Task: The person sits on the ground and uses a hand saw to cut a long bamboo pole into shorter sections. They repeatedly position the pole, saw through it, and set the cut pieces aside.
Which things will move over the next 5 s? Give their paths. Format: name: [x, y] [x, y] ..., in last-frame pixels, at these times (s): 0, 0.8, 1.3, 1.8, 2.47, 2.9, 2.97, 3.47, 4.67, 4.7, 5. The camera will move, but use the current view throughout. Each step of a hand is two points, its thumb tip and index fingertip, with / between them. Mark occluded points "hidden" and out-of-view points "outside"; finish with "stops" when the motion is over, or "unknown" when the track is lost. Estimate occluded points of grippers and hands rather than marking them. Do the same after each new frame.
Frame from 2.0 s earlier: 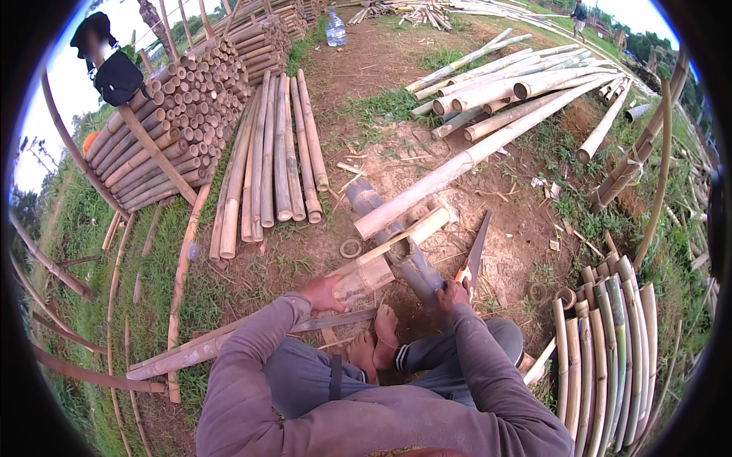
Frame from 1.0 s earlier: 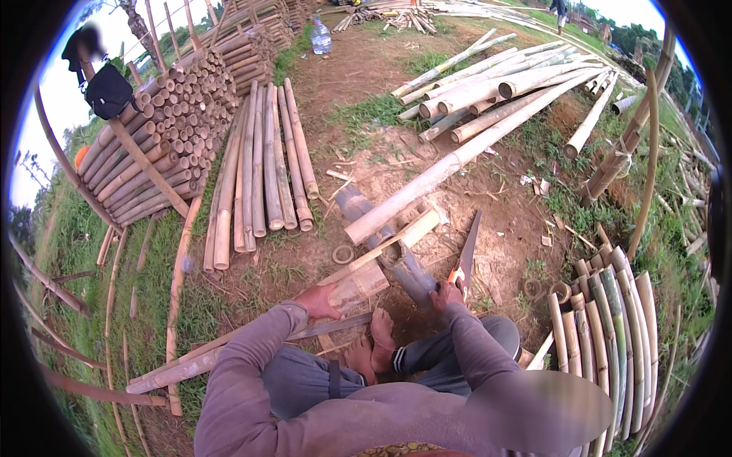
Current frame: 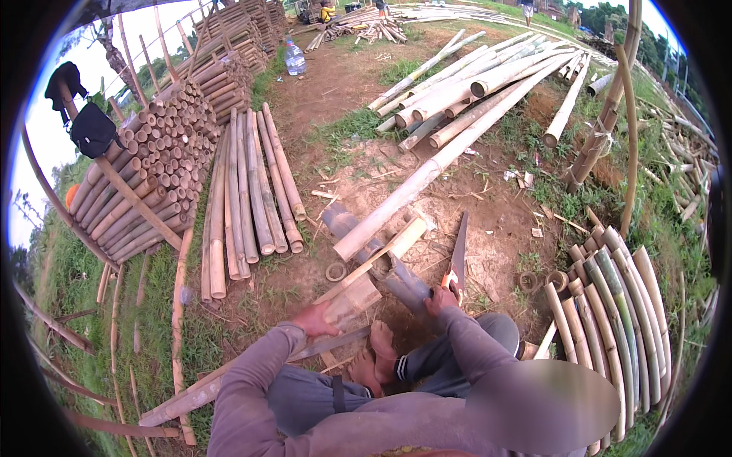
short cut bamboo pole: [215, 387] [321, 335] [290, 351] [309, 352] [292, 330] [294, 278] [298, 271] [320, 240] [215, 242] [212, 241] [189, 208]
left hand: [339, 334]/[331, 304] [344, 338]/[338, 307] [217, 381]/[203, 395] [244, 369]/[251, 371] [230, 350]/[247, 338] [284, 271]/[303, 276] [304, 266]/[320, 272] [325, 221]/[331, 228] [247, 360]/[221, 341] [242, 355]/[217, 335] [196, 271]/[175, 262]
right hand: [422, 301]/[433, 291] [361, 318]/[350, 299] [403, 301]/[391, 277] [411, 316]/[393, 287] [441, 289]/[434, 262] [526, 281]/[530, 249] [538, 287]/[542, 255] [535, 331]/[541, 298] [388, 324]/[393, 315] [390, 324]/[394, 315] [379, 328]/[384, 319]

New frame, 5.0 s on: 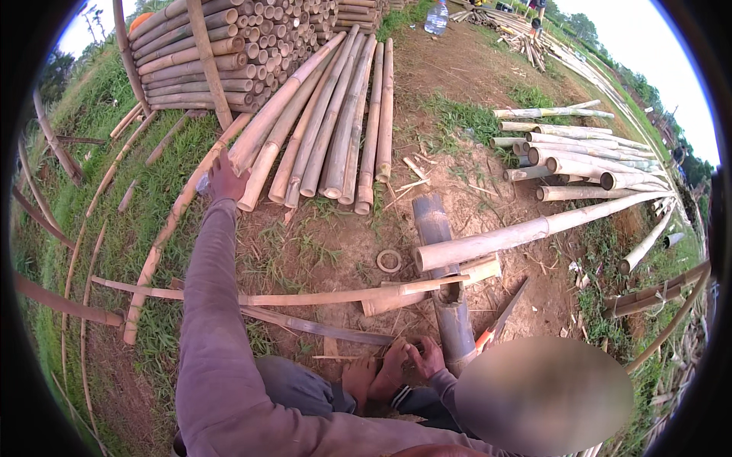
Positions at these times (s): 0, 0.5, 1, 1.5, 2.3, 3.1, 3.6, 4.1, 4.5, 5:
short cut bamboo pole: [280, 97] [310, 108] stops
long bamboo pole: [543, 227] [543, 227] [537, 225] [546, 235] [560, 255] [542, 258] stops
thin flat bamboo strip: [286, 299] [286, 299] [286, 299] [286, 299] [286, 299] [286, 299] [328, 302] [317, 295] stops
left hand: [242, 170]/[223, 147] [325, 299]/[328, 279] [431, 269]/[439, 228] [432, 277]/[435, 246] [441, 312]/[438, 278] [406, 300]/[407, 267] [305, 296]/[302, 295] [241, 336]/[267, 333] [240, 344]/[267, 339] [276, 363]/[308, 337]
right hand: [407, 347]/[414, 339] [423, 370]/[429, 357] [426, 359]/[435, 349] [430, 354]/[436, 343] [439, 347]/[444, 336] [435, 347]/[442, 336] [432, 346]/[431, 339] [406, 393]/[409, 374] [410, 408]/[425, 380] [417, 393]/[424, 382]

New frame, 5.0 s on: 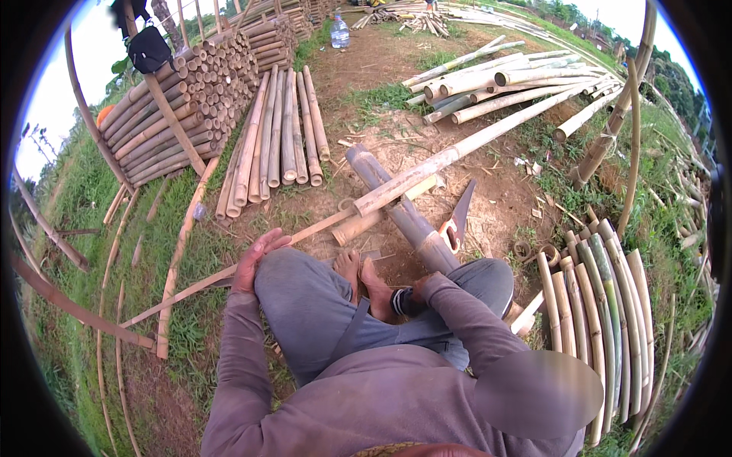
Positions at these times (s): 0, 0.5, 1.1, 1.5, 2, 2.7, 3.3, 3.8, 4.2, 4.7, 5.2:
long bamboo pole: [455, 152] [455, 152] [455, 152] [455, 152] [455, 152] [455, 152] [456, 150] [452, 148] [393, 146] [361, 159] [382, 146]
left hand: [258, 241]/[281, 233] [253, 241]/[281, 240] [271, 243]/[289, 246] [266, 247]/[286, 250] [286, 226]/[291, 227] [338, 203]/[329, 188] [366, 230]/[354, 207] [362, 221]/[354, 199] [235, 264]/[235, 239] [167, 302]/[156, 277] [217, 260]/[217, 237]
right hand: [412, 299]/[417, 290] [405, 298]/[409, 291] [398, 309]/[400, 300] [406, 272]/[409, 257] unknown

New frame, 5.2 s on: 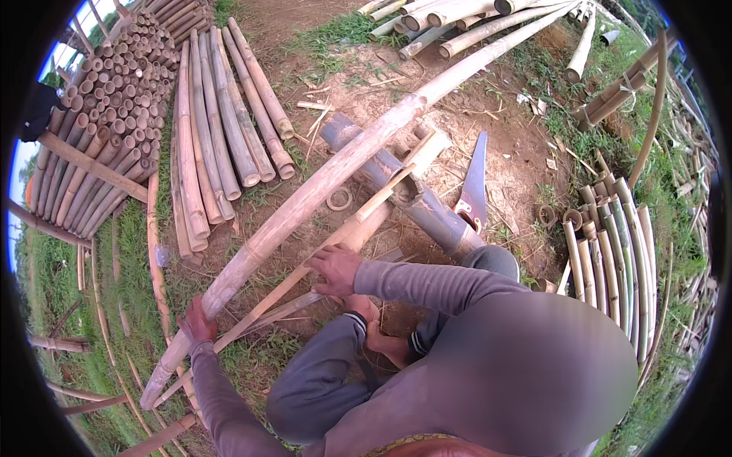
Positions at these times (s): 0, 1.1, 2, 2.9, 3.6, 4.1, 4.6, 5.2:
long bamboo pole: [383, 129] [354, 169] [308, 213] [313, 210] [317, 208] [322, 205] [328, 196] [326, 196]
thin flat bamboo strip: [286, 284] [298, 304] [298, 329] [280, 319] [275, 312] [276, 305] [245, 323] [243, 324]
left hand: [211, 324]/[198, 297] [235, 336]/[217, 316] [258, 293]/[251, 267] [259, 292]/[252, 264] [264, 294]/[253, 264] [269, 285]/[253, 265] [300, 294]/[287, 273] [294, 291]/[283, 272]
right hand: [314, 291]/[305, 266] [371, 264]/[365, 244] [442, 241]/[454, 218] [373, 237]/[375, 217] [366, 230]/[369, 210] [378, 214]/[380, 195] [370, 204]/[371, 187] [364, 202]/[365, 185]

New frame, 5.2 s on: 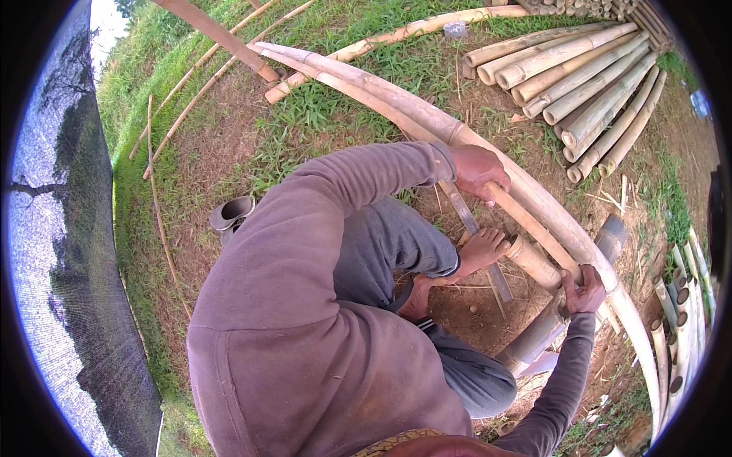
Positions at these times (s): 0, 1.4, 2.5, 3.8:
long bamboo pole: [583, 246] [605, 273] [606, 272] [616, 284]
thin flat bamboo strip: [426, 136] [495, 161] [505, 166] [516, 163]
hand saw with orange handle: [542, 363] [542, 363] [544, 348] [556, 365]
left hand: [488, 206]/[502, 190] [507, 210]/[543, 191] [536, 215]/[565, 203] [541, 218]/[566, 204]
right hand: [566, 274]/[579, 273] [570, 247]/[586, 244] [519, 346]/[522, 345] [527, 410]/[536, 413]

